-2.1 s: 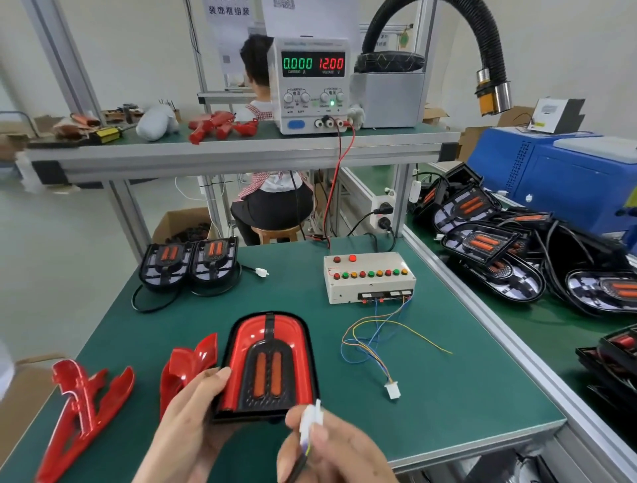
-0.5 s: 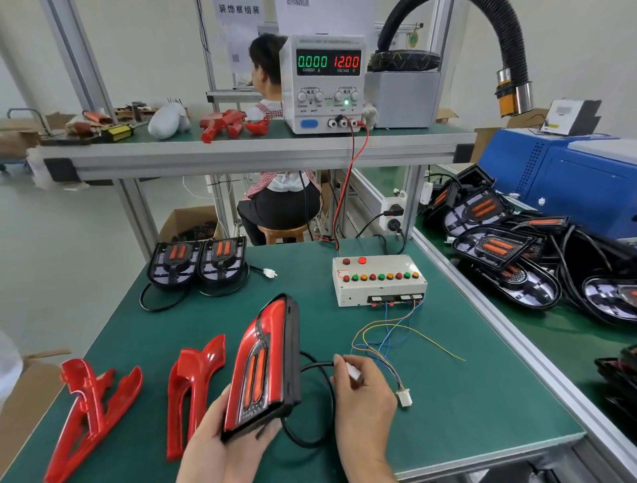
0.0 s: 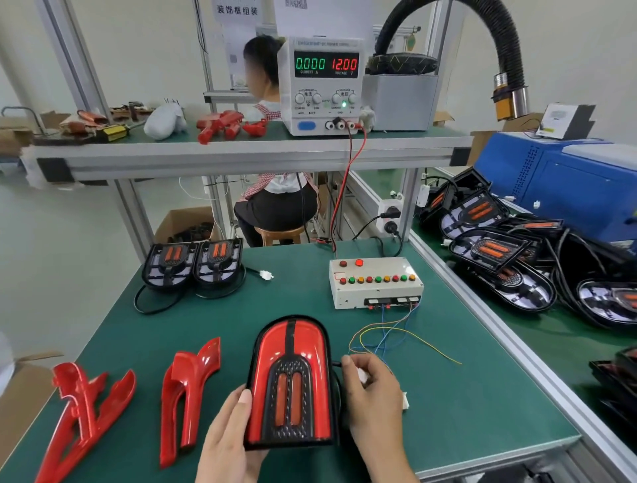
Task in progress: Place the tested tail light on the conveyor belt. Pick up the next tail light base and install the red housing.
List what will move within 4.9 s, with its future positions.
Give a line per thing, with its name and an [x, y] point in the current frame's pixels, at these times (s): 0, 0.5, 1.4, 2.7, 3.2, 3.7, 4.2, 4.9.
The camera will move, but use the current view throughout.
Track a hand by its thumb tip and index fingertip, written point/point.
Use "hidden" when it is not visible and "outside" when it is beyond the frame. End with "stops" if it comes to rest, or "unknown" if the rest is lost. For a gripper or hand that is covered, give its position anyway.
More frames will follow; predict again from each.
red and black tail light with cable: [291, 383] [306, 357] outside outside outside hidden hidden hidden
right hand: [343, 361]/[340, 369] [363, 354]/[349, 340] outside outside outside [438, 321]/[436, 313] [266, 341]/[263, 336] unknown

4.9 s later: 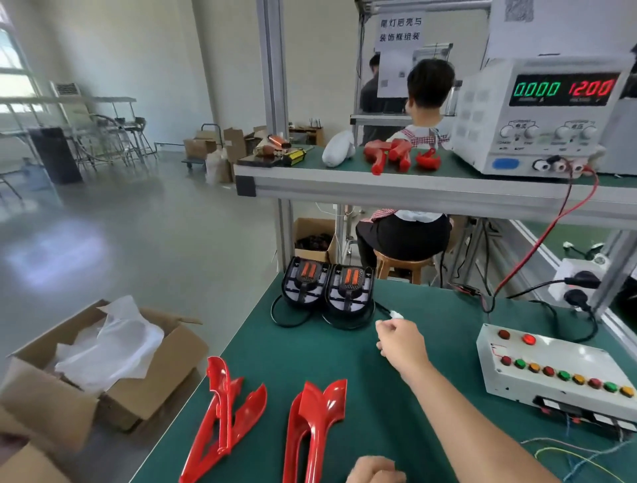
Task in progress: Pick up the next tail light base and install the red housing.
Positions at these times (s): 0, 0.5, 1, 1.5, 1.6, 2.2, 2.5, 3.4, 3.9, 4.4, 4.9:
black tail light base with orange strips: [350, 289] [366, 318] [400, 377] outside outside outside outside outside outside outside outside
curved red housing piece: [320, 420] [320, 420] [320, 420] [320, 420] [320, 420] [320, 420] [319, 405] [381, 371] [422, 373] [412, 426] [430, 456]

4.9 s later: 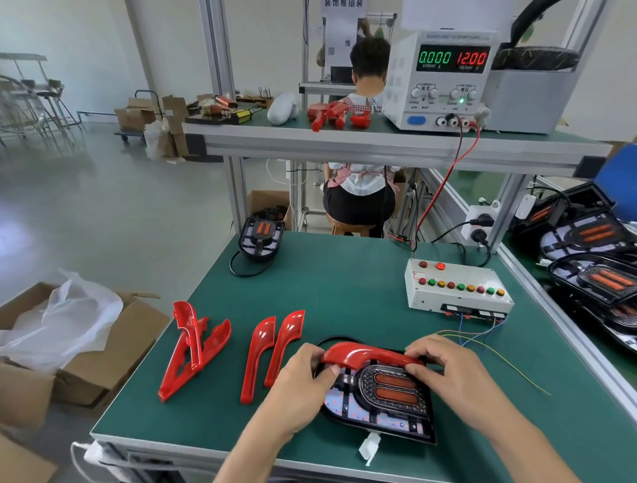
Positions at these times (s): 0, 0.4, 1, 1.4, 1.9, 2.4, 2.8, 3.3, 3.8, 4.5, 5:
black tail light base with orange strips: [380, 393] [375, 392] [371, 393] [371, 393] [372, 392] [375, 391] [371, 391] [370, 392] [367, 391] [371, 391] [372, 390]
left hand: [337, 365]/[333, 359] [327, 336]/[341, 350] [346, 338]/[346, 354] [344, 338]/[342, 357] [343, 332]/[343, 357] [349, 334]/[347, 356] [345, 338]/[343, 357] [343, 337]/[341, 359] [343, 344]/[339, 353] [343, 344]/[341, 368] [336, 336]/[332, 373]
right hand: [407, 371]/[408, 367] [409, 374]/[404, 367] [409, 373]/[401, 363] [410, 372]/[404, 360] [410, 374]/[404, 366] [411, 373]/[407, 365] [409, 371]/[405, 363] [404, 366]/[398, 348] [402, 360]/[397, 344] [401, 356]/[394, 348] [402, 358]/[395, 352]

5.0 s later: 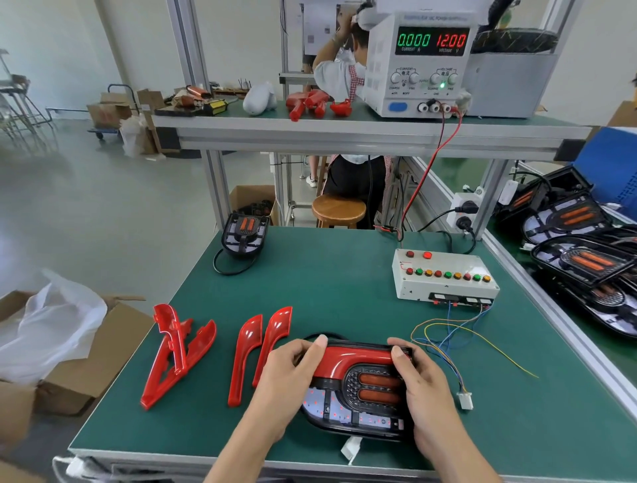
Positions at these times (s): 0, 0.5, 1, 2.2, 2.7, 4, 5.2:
black tail light base with orange strips: [358, 389] [363, 385] [357, 386] [369, 396] [369, 391] [357, 381] [364, 366]
curved red housing piece: [353, 358] [355, 352] [350, 351] [354, 344] [354, 350] [366, 349] [381, 347]
curved red housing piece: [171, 334] [171, 334] [171, 334] [171, 334] [171, 334] [171, 334] [153, 319]
left hand: [323, 333]/[320, 370] [316, 332]/[332, 362] [313, 330]/[303, 373] [332, 330]/[343, 341] [330, 329]/[340, 339] [330, 325]/[331, 332] [216, 311]/[201, 308]
right hand: [391, 350]/[383, 345] [397, 347]/[388, 342] [387, 345]/[387, 333] [335, 357]/[343, 345] [352, 335]/[336, 334] [385, 369]/[366, 355] [390, 368]/[389, 369]

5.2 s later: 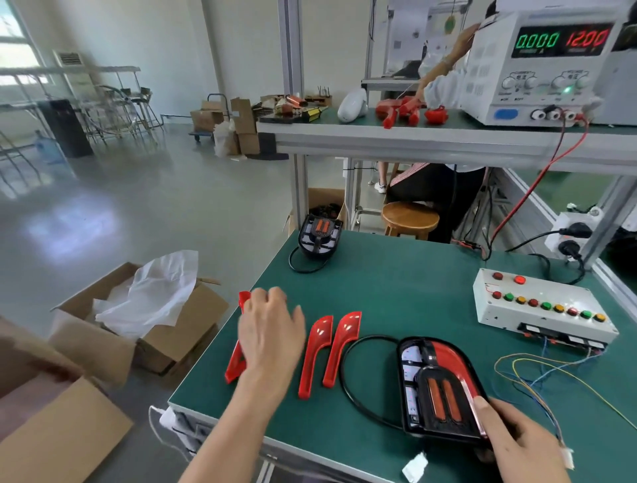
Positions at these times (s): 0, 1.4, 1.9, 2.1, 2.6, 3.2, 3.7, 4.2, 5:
black tail light base with orange strips: [440, 388] [440, 391] [437, 391] [437, 391] [439, 390] [443, 382] [448, 381] [449, 394] [449, 398]
curved red housing piece: [462, 372] [462, 376] [461, 378] [462, 377] [463, 377] [470, 370] [477, 369] [480, 396] [480, 394]
curved red housing piece: [245, 304] [411, 348] [418, 358] [418, 356] [418, 360] [424, 357] [428, 357] [433, 361] [430, 366]
left hand: [296, 305]/[282, 300] [402, 361]/[399, 350] [407, 373]/[398, 373] [410, 374]/[399, 376] [416, 385]/[407, 388] [414, 379]/[406, 345] [417, 380]/[428, 387] [414, 376]/[431, 370] [414, 373]/[438, 366]
right hand: [471, 398]/[470, 398] [474, 402]/[467, 402] [466, 400]/[462, 393] [466, 402]/[460, 396] [466, 404]/[468, 402] [472, 401]/[469, 392] [478, 409]/[477, 396] [442, 317]/[443, 303] [421, 329]/[427, 332]

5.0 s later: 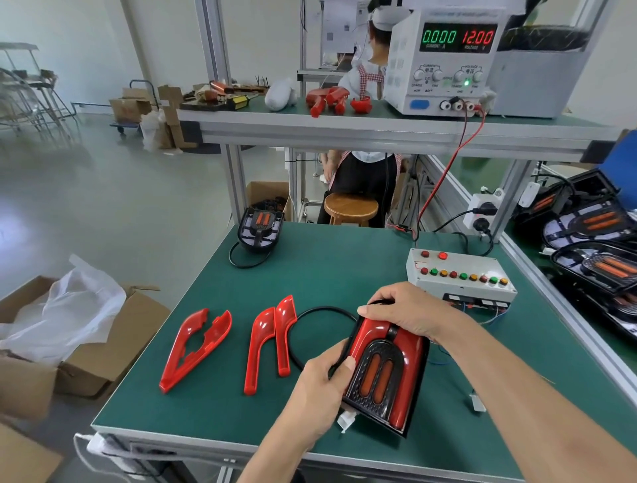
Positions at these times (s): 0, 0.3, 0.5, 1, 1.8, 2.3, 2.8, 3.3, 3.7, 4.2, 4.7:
left hand: [351, 351]/[372, 341] [351, 351]/[371, 341] [349, 350]/[370, 344] [350, 351]/[370, 346] [351, 353]/[371, 345] [352, 351]/[369, 348] [341, 355]/[346, 368] [338, 364]/[353, 369] [333, 362]/[354, 364] stops
right hand: [356, 309]/[363, 311] [357, 303]/[365, 314] [377, 300]/[374, 309] [376, 311]/[370, 310] [382, 311]/[373, 304] [381, 310]/[374, 304] [393, 301]/[387, 301] [388, 311]/[383, 295] [393, 308]/[384, 298] [394, 314]/[388, 303] [395, 311]/[389, 303]

